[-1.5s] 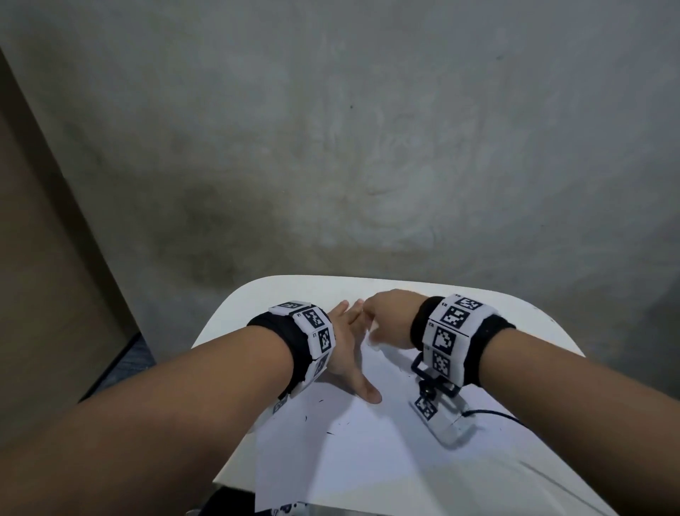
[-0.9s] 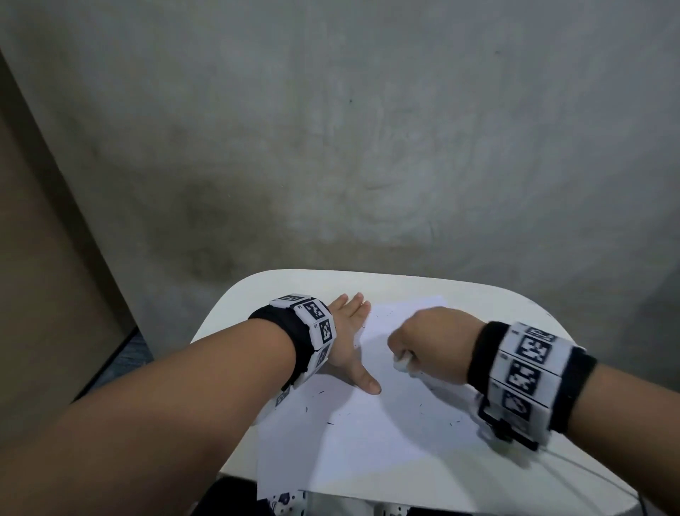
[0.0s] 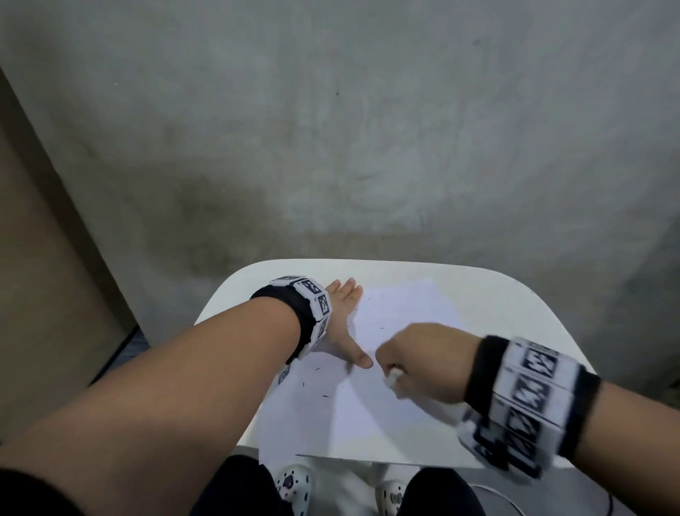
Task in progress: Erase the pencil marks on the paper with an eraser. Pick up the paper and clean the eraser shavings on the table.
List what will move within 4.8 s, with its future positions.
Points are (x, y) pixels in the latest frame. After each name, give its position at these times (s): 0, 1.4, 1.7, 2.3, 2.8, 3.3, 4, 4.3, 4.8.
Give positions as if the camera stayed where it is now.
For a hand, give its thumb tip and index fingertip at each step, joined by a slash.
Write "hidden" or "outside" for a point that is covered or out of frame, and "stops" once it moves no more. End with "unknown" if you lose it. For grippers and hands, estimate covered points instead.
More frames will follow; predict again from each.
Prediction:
white sheet of paper: (359, 367) (359, 367) (359, 367) (369, 339) (369, 287) (370, 268) (368, 250) (367, 260) (363, 241)
small white eraser: (393, 377) (507, 275) (515, 293) stops
dark eraser shavings: (335, 385) (335, 385) (335, 385) (368, 350) (357, 328) (347, 369) stops
left hand: (366, 362)/(358, 283) (361, 345)/(357, 279) (302, 320)/(291, 282) (293, 281)/(287, 277) (275, 224)/(255, 224) (274, 262)/(276, 247) (271, 282)/(255, 286) (265, 302)/(263, 301) (260, 214)/(277, 209)
right hand: (399, 375)/(403, 380) (512, 276)/(508, 282) (503, 303)/(498, 286) (433, 304)/(443, 269) (474, 241)/(469, 228) (464, 275)/(467, 282) (460, 293)/(459, 301) (466, 301)/(463, 305) (473, 211)/(509, 172)

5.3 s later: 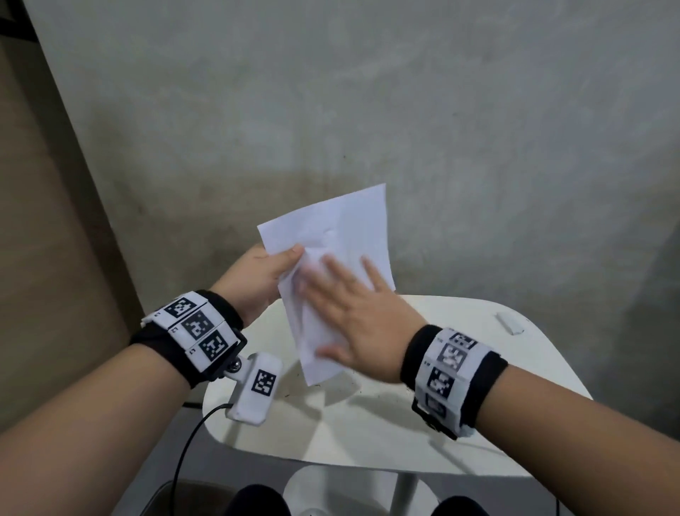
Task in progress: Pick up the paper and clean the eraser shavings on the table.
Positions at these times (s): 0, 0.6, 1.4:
white sheet of paper: (331, 271) (330, 275) (361, 273)
left hand: (305, 246)/(319, 247) (305, 249)/(329, 247) (276, 253)/(288, 241)
right hand: (320, 345)/(311, 288) (411, 262)/(428, 233) (436, 272)/(425, 265)

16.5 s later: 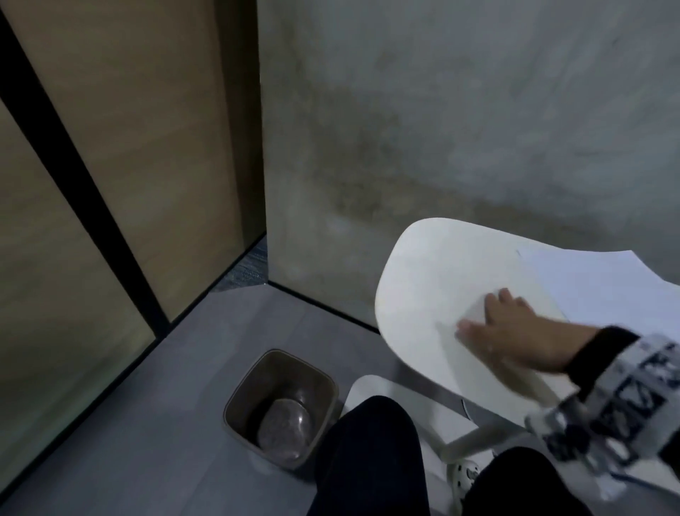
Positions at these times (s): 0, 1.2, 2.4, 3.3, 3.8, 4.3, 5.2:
white sheet of paper: (611, 296) (611, 296) (611, 296) (611, 296) (611, 296) (616, 319) (620, 341)

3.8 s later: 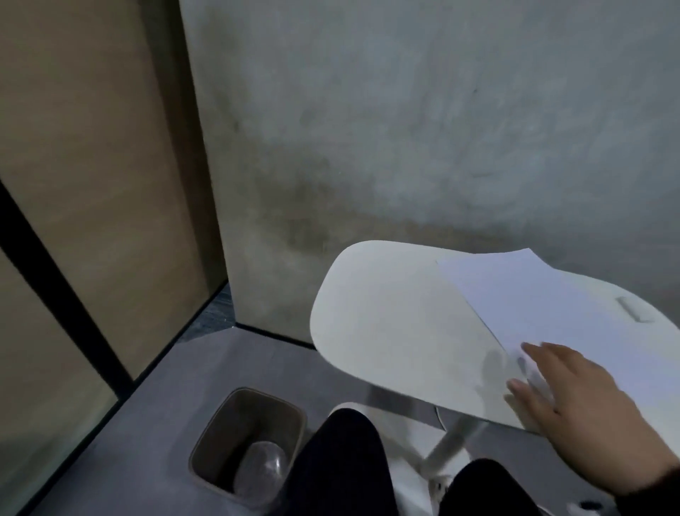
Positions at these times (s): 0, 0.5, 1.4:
white sheet of paper: (558, 325) (538, 323) (507, 322)

